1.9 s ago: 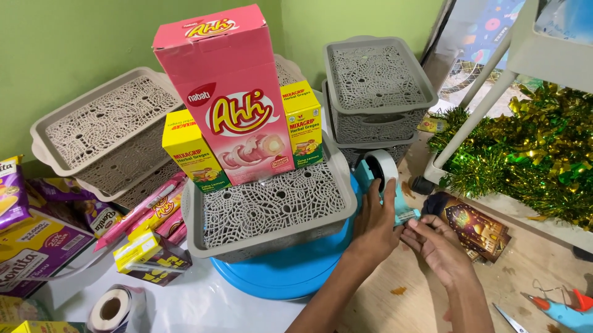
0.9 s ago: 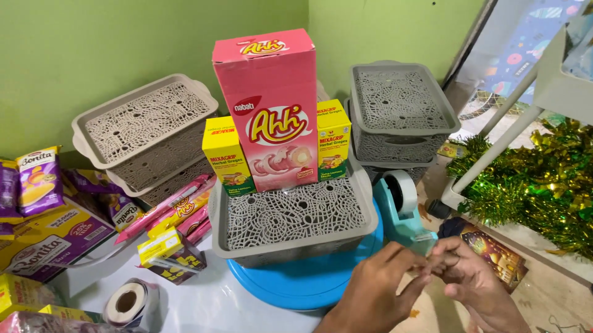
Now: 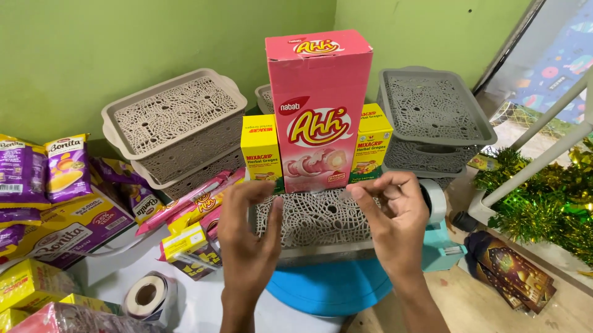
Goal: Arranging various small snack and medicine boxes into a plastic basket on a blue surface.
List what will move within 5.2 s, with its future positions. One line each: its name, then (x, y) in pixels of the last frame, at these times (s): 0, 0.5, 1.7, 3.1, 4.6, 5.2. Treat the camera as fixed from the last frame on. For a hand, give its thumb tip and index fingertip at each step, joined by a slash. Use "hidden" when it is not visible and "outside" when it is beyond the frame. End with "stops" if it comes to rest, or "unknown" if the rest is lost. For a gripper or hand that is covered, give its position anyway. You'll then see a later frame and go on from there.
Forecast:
small piece of clear tape: (341, 191) (285, 180) (278, 174) (278, 171) (278, 170) hidden
left hand: (280, 199)/(272, 188) (268, 197)/(235, 165) (267, 201)/(245, 168) (267, 209)/(271, 171) (264, 214)/(270, 169) (264, 215)/(268, 176)
right hand: (356, 191)/(374, 186) (292, 181)/(309, 172) (281, 169)/(298, 171) (278, 170)/(293, 169) (276, 183)/(294, 148) (297, 199)/(277, 173)

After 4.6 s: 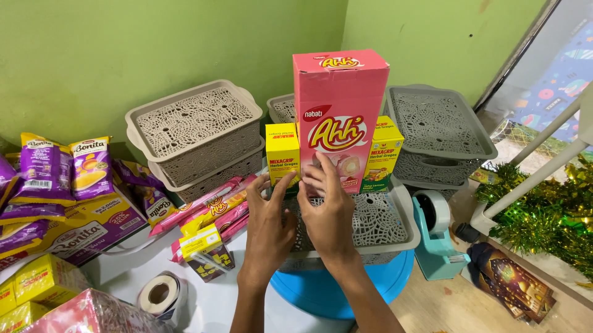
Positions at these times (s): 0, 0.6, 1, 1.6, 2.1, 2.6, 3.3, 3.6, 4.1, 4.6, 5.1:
left hand: (283, 215)/(291, 173) (283, 217)/(289, 179) (279, 212)/(267, 169) (280, 216)/(272, 173) (279, 218)/(271, 171) (279, 220)/(272, 173) (268, 199)/(256, 172) (275, 205)/(269, 179) (268, 205)/(267, 179) (269, 213)/(265, 175) (272, 211)/(271, 176)
right hand: (297, 186)/(317, 154) (315, 202)/(298, 177) (314, 202)/(304, 168) (314, 201)/(303, 171) (318, 205)/(306, 174) (315, 203)/(304, 169) (407, 182)/(422, 158) (386, 199)/(391, 175) (389, 200)/(391, 179) stops

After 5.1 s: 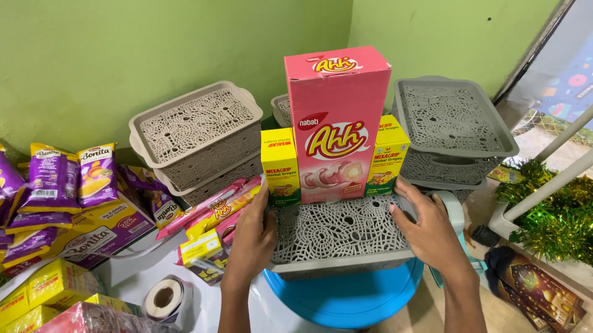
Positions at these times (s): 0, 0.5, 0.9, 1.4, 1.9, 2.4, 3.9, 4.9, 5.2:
yellow and brown tea carton with straw: (204, 258) (204, 258) (204, 258) (204, 258) (204, 258) (204, 258) (204, 258) (216, 259) (206, 251)
left hand: (271, 215)/(269, 179) (269, 216)/(270, 184) (272, 213)/(265, 180) (284, 215)/(269, 178) (285, 216)/(268, 177) (281, 213)/(270, 180) (223, 249)/(185, 189) (208, 267)/(209, 228) (210, 254)/(196, 212)
right hand: (393, 207)/(397, 177) (389, 212)/(395, 182) (386, 209)/(396, 175) (386, 208)/(399, 175) (383, 210)/(400, 177) (387, 207)/(402, 177) (406, 220)/(445, 155) (384, 221)/(384, 216) (383, 220)/(382, 216)

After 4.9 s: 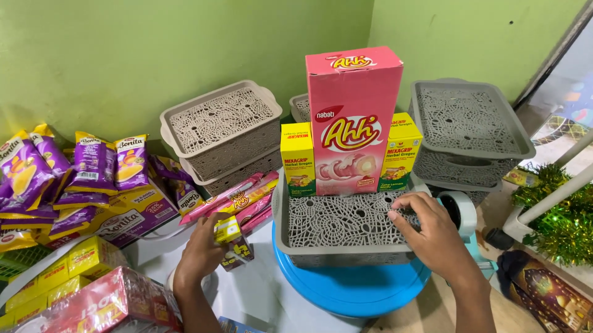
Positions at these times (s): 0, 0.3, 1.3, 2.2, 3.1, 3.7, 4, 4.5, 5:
yellow and brown tea carton with straw: (233, 242) (226, 232) (262, 194) (329, 182) (337, 179) (348, 177) stops
left hand: (225, 251)/(227, 216) (228, 237)/(217, 198) (283, 211)/(243, 190) (328, 212)/(303, 171) (330, 210)/(310, 169) (332, 224)/(321, 173) (334, 220)/(320, 179) (334, 221)/(326, 187) (330, 218)/(324, 187)
right hand: (393, 214)/(393, 211) (392, 214)/(392, 211) (386, 215)/(389, 213) (385, 215)/(386, 211) (352, 220)/(361, 186) (356, 219)/(368, 178) (347, 221)/(370, 172) (353, 217)/(372, 175) (351, 221)/(369, 177)

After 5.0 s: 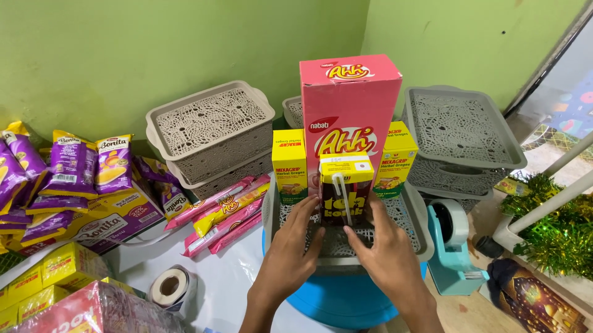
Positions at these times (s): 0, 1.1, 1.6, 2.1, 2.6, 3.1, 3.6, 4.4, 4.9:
left hand: (324, 231)/(318, 198) (326, 279)/(261, 181) (280, 252)/(285, 259) (293, 219)/(293, 242) (308, 225)/(304, 223) (305, 220)/(303, 199) (338, 309)/(278, 188) (324, 233)/(317, 198) (324, 234)/(320, 196)
right hand: (345, 233)/(364, 188) (361, 270)/(414, 172) (411, 213)/(405, 200) (396, 223)/(396, 223) (384, 213)/(406, 171) (387, 215)/(411, 177) (374, 285)/(415, 174) (357, 225)/(359, 193) (353, 227)/(357, 194)

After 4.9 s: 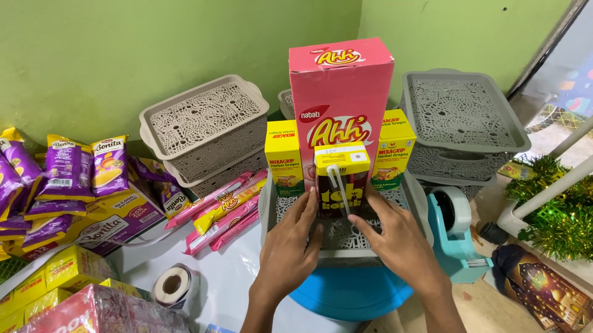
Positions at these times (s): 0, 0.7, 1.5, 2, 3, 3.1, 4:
long pink snack stick packet: (209, 199) (209, 199) (209, 201) (207, 203) (195, 205) (201, 209) (176, 220)
long pink snack stick packet: (226, 222) (226, 222) (226, 222) (226, 222) (226, 222) (226, 222) (205, 205)
left hand: (321, 227)/(315, 188) (248, 232)/(251, 242) (213, 219)/(199, 201) (197, 211)/(192, 205) (172, 218)/(156, 205) (188, 214)/(183, 209) (208, 219)/(212, 209)
right hand: (350, 218)/(354, 185) (414, 200)/(409, 200) (371, 227)/(370, 191) (371, 217)/(368, 198) (373, 213)/(369, 200) (372, 214)/(369, 201) (420, 192)/(417, 191)

